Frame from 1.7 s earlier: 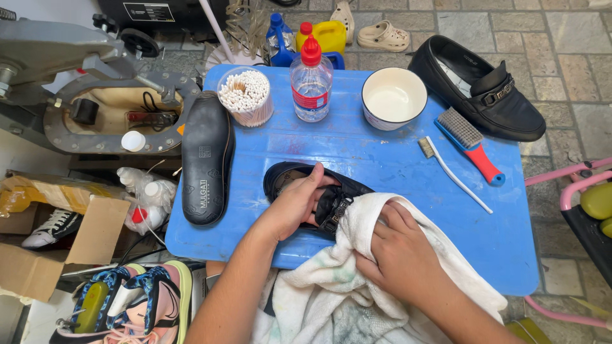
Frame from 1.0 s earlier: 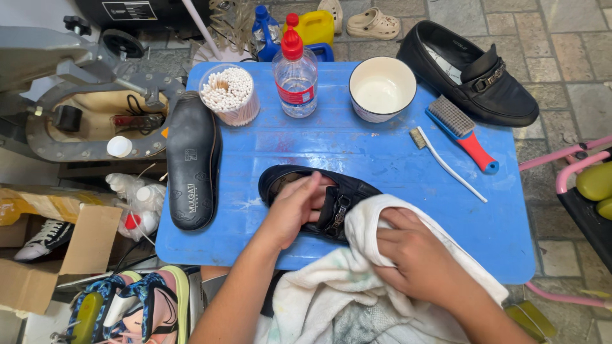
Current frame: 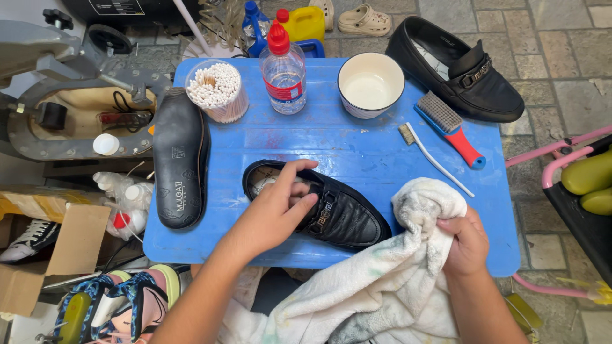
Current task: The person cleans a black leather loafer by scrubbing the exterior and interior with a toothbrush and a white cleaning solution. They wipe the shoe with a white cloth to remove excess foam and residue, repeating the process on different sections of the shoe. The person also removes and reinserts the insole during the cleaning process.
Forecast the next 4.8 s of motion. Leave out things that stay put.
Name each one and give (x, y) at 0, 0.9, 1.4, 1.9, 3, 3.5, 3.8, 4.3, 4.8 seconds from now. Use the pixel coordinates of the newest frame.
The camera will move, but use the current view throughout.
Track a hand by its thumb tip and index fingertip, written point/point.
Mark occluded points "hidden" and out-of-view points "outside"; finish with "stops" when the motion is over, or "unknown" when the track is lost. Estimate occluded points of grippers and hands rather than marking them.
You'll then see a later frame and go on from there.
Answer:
black leather loafer: (317, 203) (305, 175) (305, 175) (305, 175) (311, 194) (310, 203) (307, 202) (305, 202) (301, 203)
stained white cloth: (382, 287) (391, 288) (341, 275) (353, 299) stops
white toothbrush: (435, 161) (435, 161) (435, 161) (435, 161) (398, 92) (395, 92) (388, 138) (346, 199) (340, 192)
left hand: (313, 200)/(312, 167) (371, 290)/(373, 247) (279, 227)/(301, 220) (258, 191)/(262, 170) (312, 198)/(304, 187) (313, 215)/(305, 200) (312, 217)/(301, 200) (302, 224)/(287, 204) (290, 212)/(285, 193)
right hand: (449, 223)/(430, 197) (389, 318)/(373, 267) (421, 273)/(417, 271) (424, 197)/(429, 185) (411, 93)/(412, 90) (407, 90)/(407, 89) (406, 147)/(409, 136) (355, 202)/(358, 196) (351, 197)/(358, 194)

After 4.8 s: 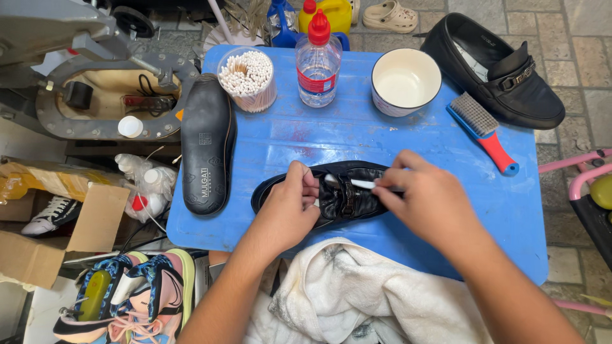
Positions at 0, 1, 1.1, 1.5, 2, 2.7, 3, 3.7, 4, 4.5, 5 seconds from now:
black leather loafer: (328, 195) (328, 197) (329, 197) (329, 199) (330, 200) (333, 203) (331, 202) (333, 201) (335, 202) stops
white toothbrush: (369, 185) (361, 200) (356, 192) (355, 191) (360, 198) (364, 203) (360, 197) (366, 206) (372, 213) (365, 225) (377, 198)
left hand: (314, 204)/(310, 184) (307, 198)/(309, 182) (307, 199)/(311, 183) (312, 198)/(311, 182) (309, 196)/(313, 181) (313, 196)/(314, 183) (309, 197)/(314, 180) (313, 201)/(317, 182) (314, 202)/(319, 181) (316, 208)/(321, 176) (320, 211)/(324, 179)
right hand: (379, 192)/(385, 189) (381, 203)/(387, 200) (373, 195)/(383, 191) (367, 193)/(377, 189) (378, 198)/(387, 194) (387, 202)/(396, 192) (376, 199)/(386, 192) (378, 213)/(392, 209) (386, 219)/(395, 211) (375, 231)/(379, 223) (414, 219)/(388, 199)

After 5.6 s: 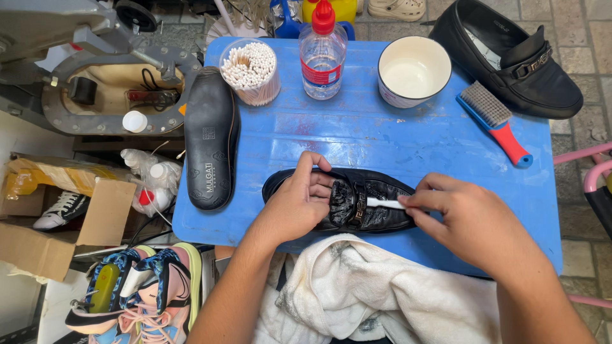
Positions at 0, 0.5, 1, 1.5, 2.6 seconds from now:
white toothbrush: (390, 204) (368, 205) (408, 223) (414, 227) (424, 205)
right hand: (410, 214)/(403, 202) (386, 217)/(377, 203) (420, 236)/(414, 220) (428, 237)/(422, 227) (456, 220)/(451, 207)

